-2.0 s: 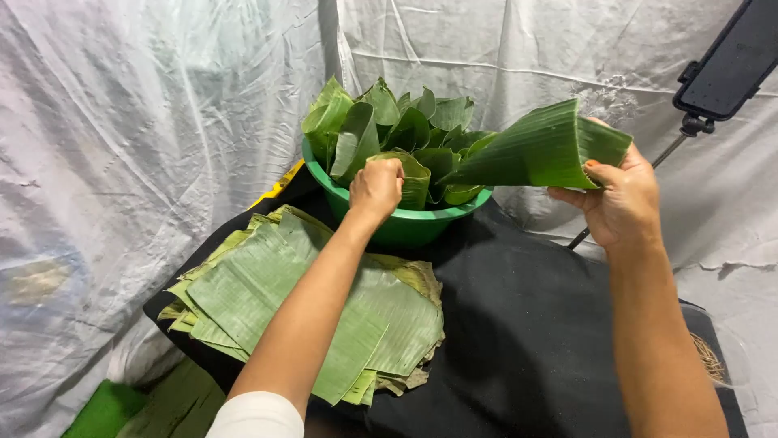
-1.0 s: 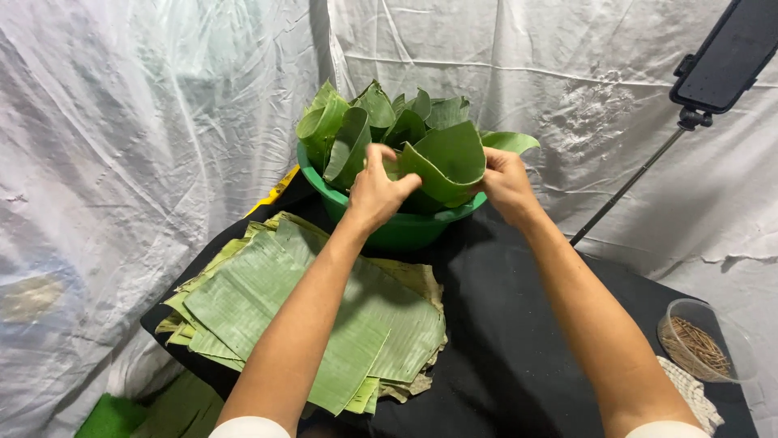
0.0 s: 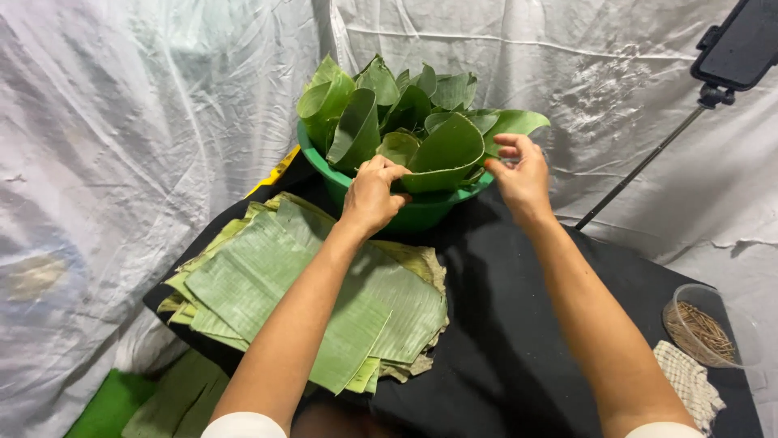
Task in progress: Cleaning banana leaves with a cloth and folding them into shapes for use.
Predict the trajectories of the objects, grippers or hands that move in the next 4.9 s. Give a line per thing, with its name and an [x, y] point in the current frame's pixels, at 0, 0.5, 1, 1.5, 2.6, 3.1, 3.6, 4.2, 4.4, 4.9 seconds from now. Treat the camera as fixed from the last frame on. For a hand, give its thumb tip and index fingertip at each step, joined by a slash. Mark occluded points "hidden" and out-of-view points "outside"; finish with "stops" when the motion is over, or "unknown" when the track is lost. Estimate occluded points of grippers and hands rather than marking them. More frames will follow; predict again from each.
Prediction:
rectangular banana leaf piece: [288, 299] [288, 299] [288, 299] [308, 285] [407, 288] [497, 300] [568, 315] stops
white checkered cloth: [688, 384] [688, 384] [688, 384] [688, 384] [688, 384] [688, 384] [688, 384] [698, 365] [662, 334] [594, 339]
left hand: [406, 200]/[409, 181] [403, 194]/[400, 190] [354, 205]/[361, 196] [256, 261]/[243, 233] [314, 260]/[314, 242] [403, 275]/[410, 259] [481, 298]/[482, 264] [481, 307]/[486, 302] [482, 310]/[490, 303] [486, 314]/[489, 300]
right hand: [484, 165]/[496, 140] [505, 183]/[495, 176] [460, 213]/[474, 186] [369, 307]/[382, 266] [490, 280]/[491, 275] [574, 304]/[575, 300] [651, 318]/[655, 310] [697, 372]/[680, 342] [659, 348]/[641, 316] [598, 363]/[572, 335]

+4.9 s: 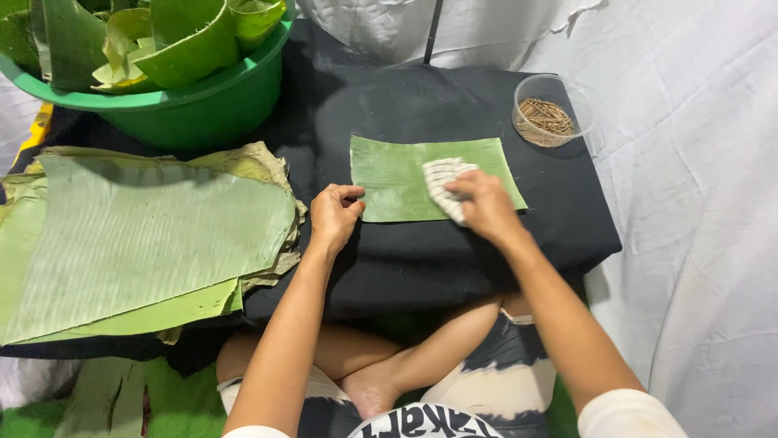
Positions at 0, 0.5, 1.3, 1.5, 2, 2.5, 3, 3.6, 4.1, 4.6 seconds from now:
white checkered cloth: [451, 186] [377, 174] [385, 176] [462, 165] [390, 173] [430, 166] [473, 159] [423, 162] [383, 184] [474, 176]
right hand: [475, 207]/[446, 192] [393, 189]/[369, 174] [405, 193]/[378, 180] [475, 181]/[452, 165] [401, 190]/[379, 173] [438, 182]/[420, 167] [479, 176]/[457, 157] [436, 179]/[414, 162] [393, 201]/[370, 188] [481, 197]/[461, 175]

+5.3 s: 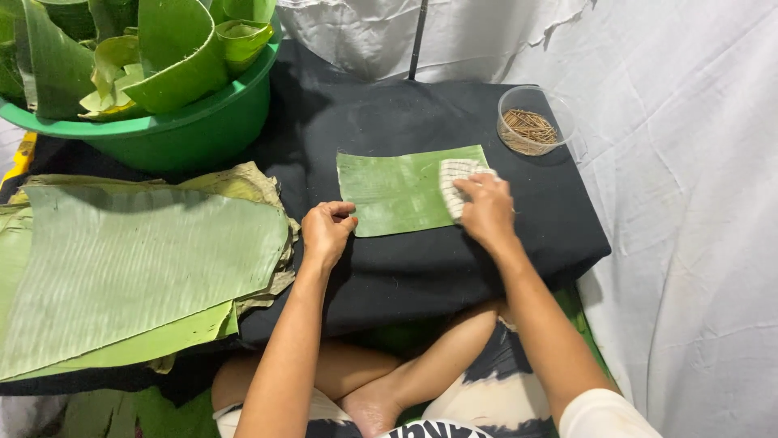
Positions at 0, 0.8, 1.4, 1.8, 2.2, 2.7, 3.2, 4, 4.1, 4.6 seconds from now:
white checkered cloth: [466, 187] [457, 175] [463, 180] [463, 180] [463, 180] [455, 180] [445, 180] [449, 187] [459, 188] [407, 189]
left hand: [355, 223]/[352, 210] [352, 224]/[349, 209] [350, 227]/[349, 212] [346, 227]/[347, 211] [448, 194]/[453, 172] [481, 205]/[475, 180] [471, 203]/[467, 178] [474, 212]/[471, 185] [484, 215]/[481, 185] [440, 215]/[430, 184]
right hand: [475, 206]/[456, 187] [467, 188]/[457, 162] [502, 209]/[502, 192] [503, 210]/[501, 194] [504, 209]/[501, 193] [506, 212]/[503, 195] stops

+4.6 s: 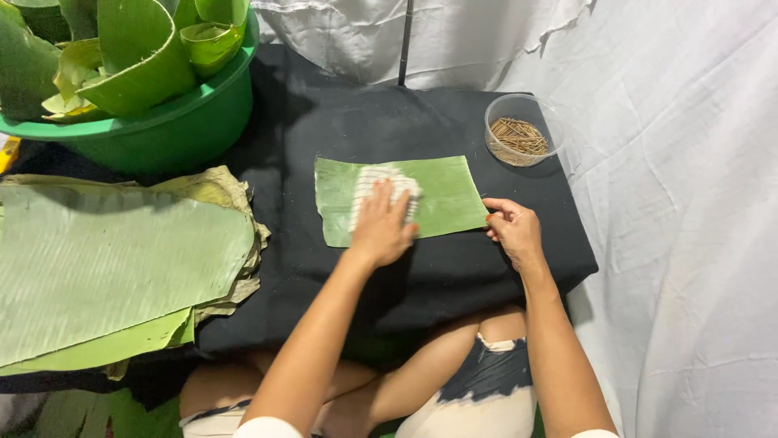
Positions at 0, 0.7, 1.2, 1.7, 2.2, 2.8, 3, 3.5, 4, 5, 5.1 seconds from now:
white checkered cloth: [384, 198] [363, 192] [438, 193] [363, 196] [438, 192] [347, 197] [388, 191] [405, 191] [394, 189] [365, 191] [393, 189]
left hand: [415, 226]/[407, 193] [387, 210]/[379, 183] [460, 220]/[457, 192] [388, 214]/[381, 189] [462, 218]/[458, 192] [374, 214]/[366, 188] [413, 211]/[409, 187] [430, 215]/[427, 189] [419, 212]/[416, 188] [393, 211]/[387, 186] [420, 211]/[416, 186]

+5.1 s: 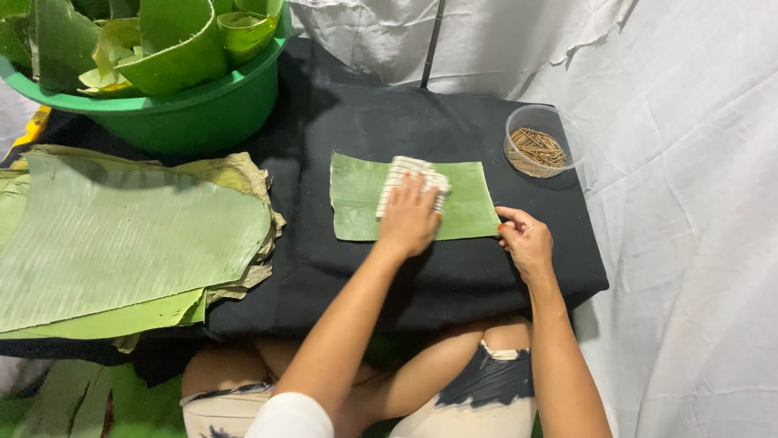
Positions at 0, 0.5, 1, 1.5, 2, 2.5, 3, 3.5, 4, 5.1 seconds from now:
rectangular banana leaf piece: [412, 200] [412, 200] [412, 200] [412, 200] [412, 200] [404, 197] [398, 196] [394, 195] [403, 174] [413, 212]
white checkered cloth: [413, 190] [385, 192] [420, 192] [429, 197] [429, 197] [458, 189] [515, 194] [533, 208] [533, 208] [489, 176]
left hand: [438, 214]/[436, 189] [409, 214]/[405, 189] [445, 215]/[440, 189] [370, 205]/[372, 177] [344, 210]/[342, 188] [340, 210]/[340, 187] [334, 203]/[326, 183] [322, 204]/[325, 179] [326, 191]/[320, 162] [336, 206]/[341, 193]
right hand: [501, 230]/[499, 209] [502, 230]/[500, 210] [502, 230]/[498, 210] [502, 231]/[500, 211] [475, 214]/[476, 198] [450, 216]/[442, 200] [510, 214]/[501, 196] [472, 194]/[481, 170] [489, 175]/[493, 168] [505, 190]/[492, 169]

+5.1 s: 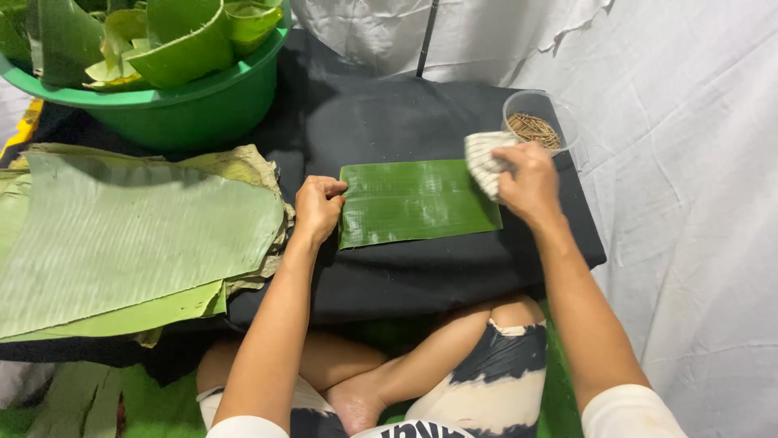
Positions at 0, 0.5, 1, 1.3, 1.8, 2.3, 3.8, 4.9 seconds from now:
white checkered cloth: [491, 163] [371, 177] [479, 172] [394, 190] [468, 191] [406, 195] [413, 184] [455, 189]
right hand: [507, 177]/[494, 157] [366, 208]/[361, 184] [476, 196]/[467, 179] [402, 219]/[389, 203] [480, 219]/[465, 202] [423, 227]/[406, 211] [420, 213]/[405, 194] [453, 216]/[443, 194]

